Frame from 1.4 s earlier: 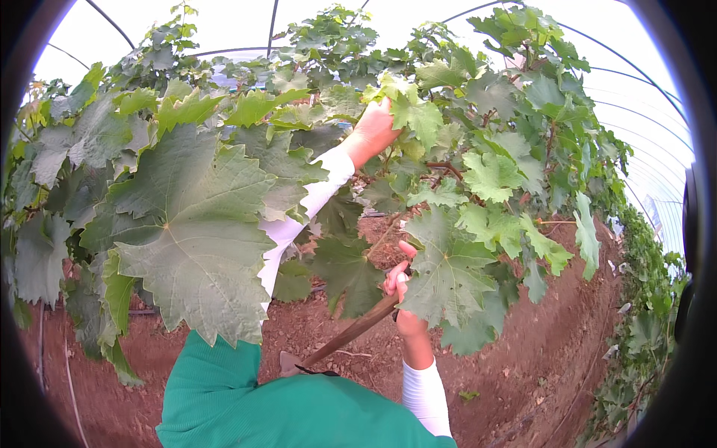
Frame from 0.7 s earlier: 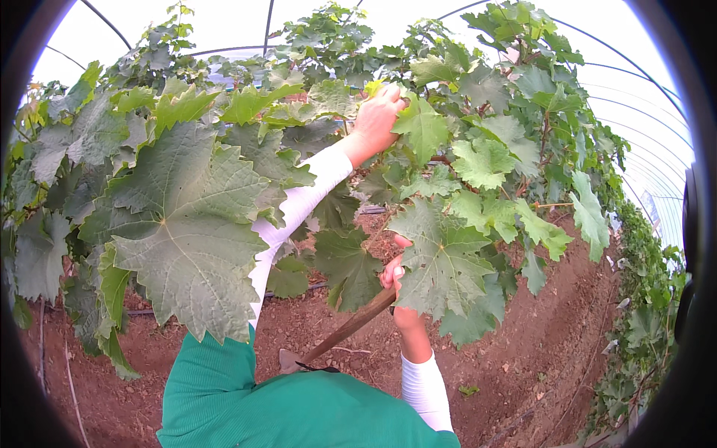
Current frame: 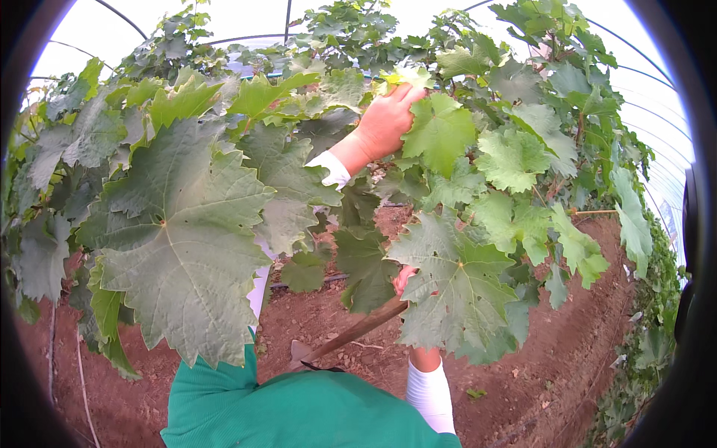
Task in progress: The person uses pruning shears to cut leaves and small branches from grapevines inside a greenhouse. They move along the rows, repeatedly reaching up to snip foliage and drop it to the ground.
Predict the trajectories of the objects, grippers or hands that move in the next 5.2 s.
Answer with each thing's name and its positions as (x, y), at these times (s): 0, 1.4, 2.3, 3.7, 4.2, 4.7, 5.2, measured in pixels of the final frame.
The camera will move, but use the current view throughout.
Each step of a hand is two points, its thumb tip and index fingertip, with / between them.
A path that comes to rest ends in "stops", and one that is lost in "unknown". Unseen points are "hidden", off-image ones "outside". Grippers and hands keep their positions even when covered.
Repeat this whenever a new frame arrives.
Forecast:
wooden-handled hoe: (356, 330) (359, 317) hidden hidden hidden (341, 301) (353, 311)
pruning shears: hidden hidden (369, 152) (410, 144) (377, 192) (395, 290) (382, 309)
pale green shoot tip: (403, 80) (319, 145) hidden hidden hidden hidden hidden
left hand: (406, 126)/(413, 114) (330, 134)/(333, 130) (310, 325)/(311, 310) (275, 325)/(275, 313) (278, 323)/(278, 312) (345, 322)/(347, 303) (360, 335)/(363, 324)
right hand: (416, 298)/(421, 275) (409, 288)/(414, 266) (378, 157)/(359, 155) (420, 130)/(384, 131) (368, 208)/(354, 209) (358, 304)/(371, 276) (366, 330)/(378, 301)

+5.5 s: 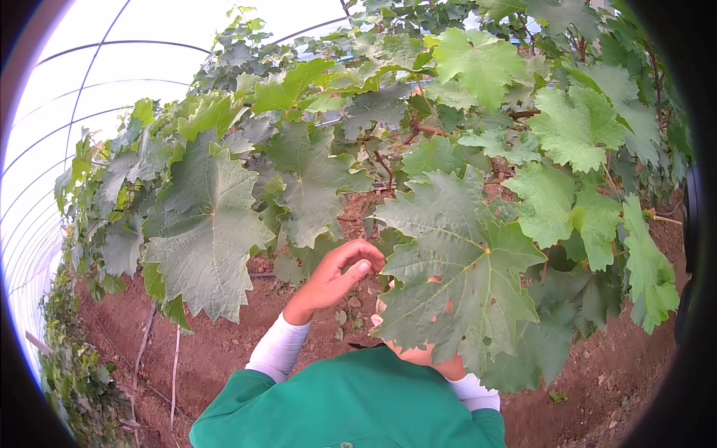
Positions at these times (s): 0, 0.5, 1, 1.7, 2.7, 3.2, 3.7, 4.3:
wooden-handled hoe: (389, 302) (369, 311) (362, 311) (369, 305) (351, 312) (341, 318) (346, 322) (338, 318)
pruning shears: (403, 310) (390, 326) (394, 295) (413, 277) (407, 269) (395, 291) (399, 304) (390, 301)
left hand: (370, 272)/(381, 259) (250, 208)/(214, 185) (261, 217)/(227, 195) (249, 204)/(221, 174) (221, 147)/(215, 120) (232, 156)/(236, 143) (264, 176)/(267, 174) (247, 285)/(260, 273)
right hand: (386, 325)/(396, 293) (365, 329)/(368, 302) (363, 320)/(377, 269) (381, 295)/(396, 260) (374, 284)/(396, 249) (362, 300)/(389, 264) (370, 304)/(401, 272) (362, 293)/(387, 260)

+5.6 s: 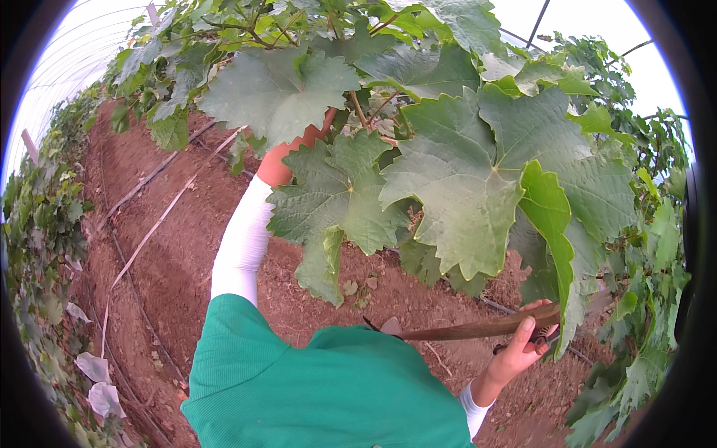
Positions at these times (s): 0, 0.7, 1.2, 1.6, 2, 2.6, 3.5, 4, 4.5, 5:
wooden-handled hoe: (470, 329) (475, 332) (470, 332) (471, 334) (471, 333) (469, 332) (467, 344) (472, 337) (472, 337) (479, 344)
small green grape leaf: hidden hidden hidden hidden hidden outside outside (136, 10) (112, 333) hidden
left hand: (319, 128)/(316, 113) (284, 158)/(280, 139) (322, 162)/(312, 127) (311, 144)/(305, 124) (258, 44)/(250, 28) (231, 28)/(242, 15) (223, 21)/(218, 17) (181, 11)/(168, 6) outside (332, 2)/(303, 23)
right hand: (531, 324)/(551, 305) (531, 329)/(553, 313) (532, 326)/(554, 310) (537, 328)/(560, 311) (534, 323)/(559, 305) (528, 322)/(551, 304) (522, 338)/(548, 319) (527, 330)/(551, 314) (523, 326)/(548, 308) (528, 338)/(555, 322)

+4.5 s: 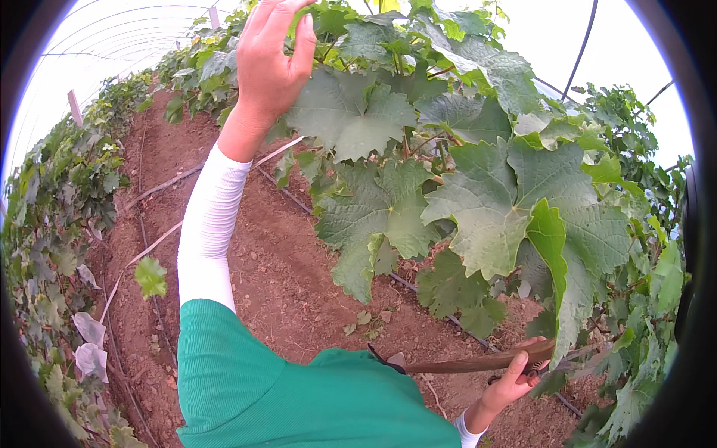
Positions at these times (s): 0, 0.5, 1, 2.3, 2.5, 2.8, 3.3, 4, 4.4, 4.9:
wooden-handled hoe: (473, 364) (478, 372) (474, 373) (467, 377) (467, 379) (471, 381) (471, 379) (522, 366) (498, 400) (481, 426)
pruning shears: (540, 370) (540, 383) (536, 386) (526, 393) (525, 395) (528, 395) (538, 390) (529, 386) (512, 428) outside
left hand: (320, 22)/outside (389, 50)/(363, 63) (362, 2)/outside (369, 14)/(372, 14) (365, 12)/(368, 10) outside outside (395, 334)/(417, 330) (436, 369)/(459, 359) (441, 417)/(465, 410)
right hand: (522, 358)/(548, 344) (526, 370)/(554, 359) (521, 371)/(549, 359) (511, 378)/(542, 367) (507, 379)/(537, 365) (501, 383)/(533, 368) (495, 378)/(532, 367) (495, 366)/(532, 360) (489, 395)/(524, 400) (490, 430)/(516, 424)

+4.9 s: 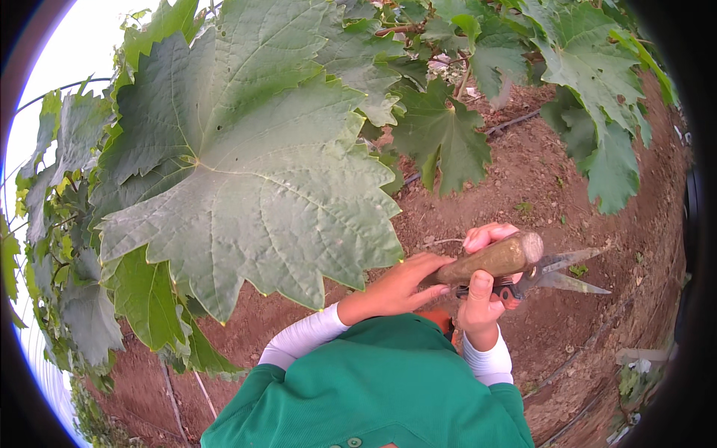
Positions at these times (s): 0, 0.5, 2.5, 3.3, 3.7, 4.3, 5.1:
wooden-handled hoe: (476, 263) (506, 339) (335, 392) (247, 368) (188, 377) (175, 369) (191, 361)
pruning shears: (531, 278) (563, 360) (422, 416) (266, 379) (237, 344) (228, 345) (236, 363)
left hand: (445, 292)/(453, 260) (472, 340)/(474, 318) (352, 387)/(345, 392) (257, 366)/(258, 371) (195, 371)/(200, 379) (179, 357)/(183, 366) (198, 354)/(200, 362)
right hand: (476, 279)/(497, 232) (522, 378)/(538, 326) (422, 425)/(408, 421) (268, 388)/(265, 383) (235, 354)/(240, 349) (220, 350)/(228, 336) (230, 375)/(229, 357)

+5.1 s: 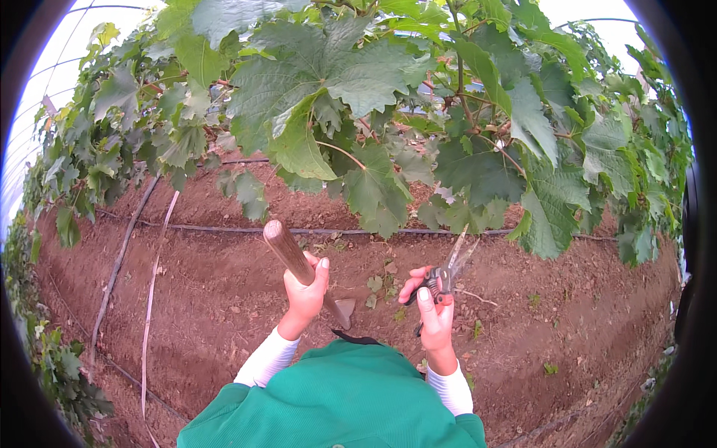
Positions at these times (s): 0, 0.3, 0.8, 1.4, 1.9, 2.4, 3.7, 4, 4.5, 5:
wooden-handled hoe: (300, 267) (306, 277) (350, 268) (360, 268) (319, 247) (292, 235) (289, 252) (313, 267) (267, 230) (217, 235)
pruning shears: (441, 278) (426, 286) (419, 282) (391, 278) (367, 260) (363, 259) (378, 273) (383, 271) (285, 182) (151, 46)
left hand: (324, 261)/(316, 273) (330, 270)/(322, 282) (363, 275)/(359, 272) (362, 278)/(354, 274) (326, 254)/(322, 248) (304, 238)/(302, 235) (306, 251)/(303, 259) (328, 264)/(324, 262) (280, 229)/(278, 235) (230, 231)/(228, 240)
right hand: (421, 291)/(417, 274) (407, 299)/(403, 285) (402, 295)/(397, 289) (379, 284)/(378, 281) (354, 274)/(356, 271) (350, 271)/(351, 268) (368, 286)/(366, 284) (374, 283)/(371, 284) (282, 201)/(276, 211) (154, 36)/(139, 55)

